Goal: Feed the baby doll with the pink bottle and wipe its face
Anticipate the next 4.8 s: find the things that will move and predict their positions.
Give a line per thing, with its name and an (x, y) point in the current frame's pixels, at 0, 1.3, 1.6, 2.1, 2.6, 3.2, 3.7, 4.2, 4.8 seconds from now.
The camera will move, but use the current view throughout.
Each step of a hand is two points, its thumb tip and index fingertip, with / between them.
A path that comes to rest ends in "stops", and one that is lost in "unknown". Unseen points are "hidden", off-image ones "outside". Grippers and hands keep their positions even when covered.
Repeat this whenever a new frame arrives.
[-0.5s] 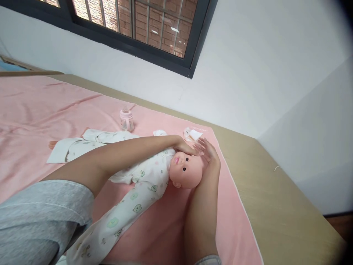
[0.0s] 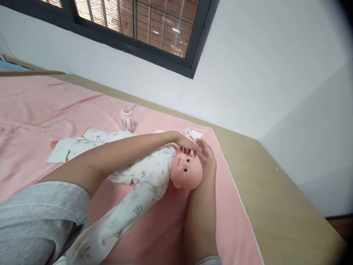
white folded wipe: (196, 135) (181, 149) (175, 137) (170, 154) (173, 162) (174, 157) (177, 154) (180, 152) (182, 158)
left hand: (200, 153)/(196, 158) (180, 156)/(180, 151) (178, 146)/(179, 142) (175, 156)/(169, 155) (172, 161)/(168, 164) (171, 157)/(171, 161) (173, 153)/(177, 157) (174, 152)/(180, 157) (173, 155)/(181, 162)
right hand: (200, 139)/(198, 140) (191, 147)/(190, 138) (178, 139)/(185, 126) (202, 133)/(203, 128) (194, 140)/(193, 141) stops

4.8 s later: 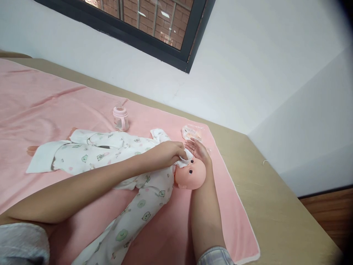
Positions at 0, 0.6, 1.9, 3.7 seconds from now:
white folded wipe: (185, 158) (184, 153) (191, 127) (194, 134)
left hand: (176, 156)/(185, 163) (178, 153)/(184, 160) (133, 100)/(137, 91) unknown
right hand: (194, 138)/(193, 139) (194, 138)/(191, 138) (200, 132)/(197, 129) (212, 146)/(221, 143)

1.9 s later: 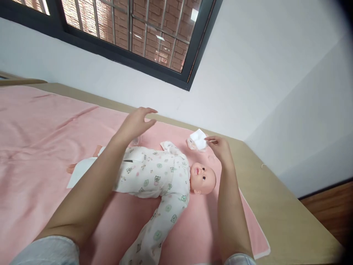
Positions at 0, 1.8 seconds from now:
right hand: (208, 142)/(204, 140) (216, 154)/(224, 151)

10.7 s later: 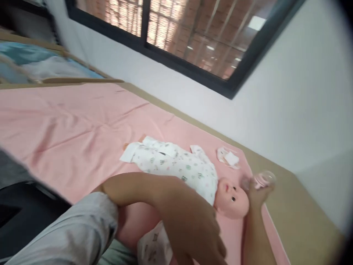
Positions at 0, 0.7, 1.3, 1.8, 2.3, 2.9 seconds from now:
pink baby bottle: (259, 185) (263, 178) (233, 160) (220, 154) (198, 132) (176, 129)
clear bottle cap: (268, 178) (276, 172) (253, 146) (251, 157) (274, 161) (249, 182)
right hand: (248, 176)/(268, 179) (257, 174)/(280, 177) (229, 163)/(250, 144) (235, 163)/(253, 144) (262, 161)/(280, 153) (245, 179)/(256, 179)

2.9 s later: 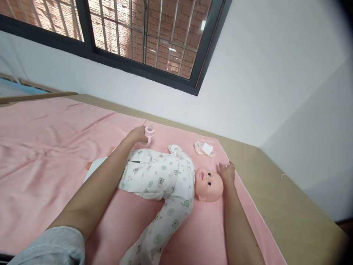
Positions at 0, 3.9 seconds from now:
left hand: (146, 142)/(147, 136) (144, 131)/(141, 123)
right hand: (221, 163)/(229, 161) (179, 157)/(183, 157)

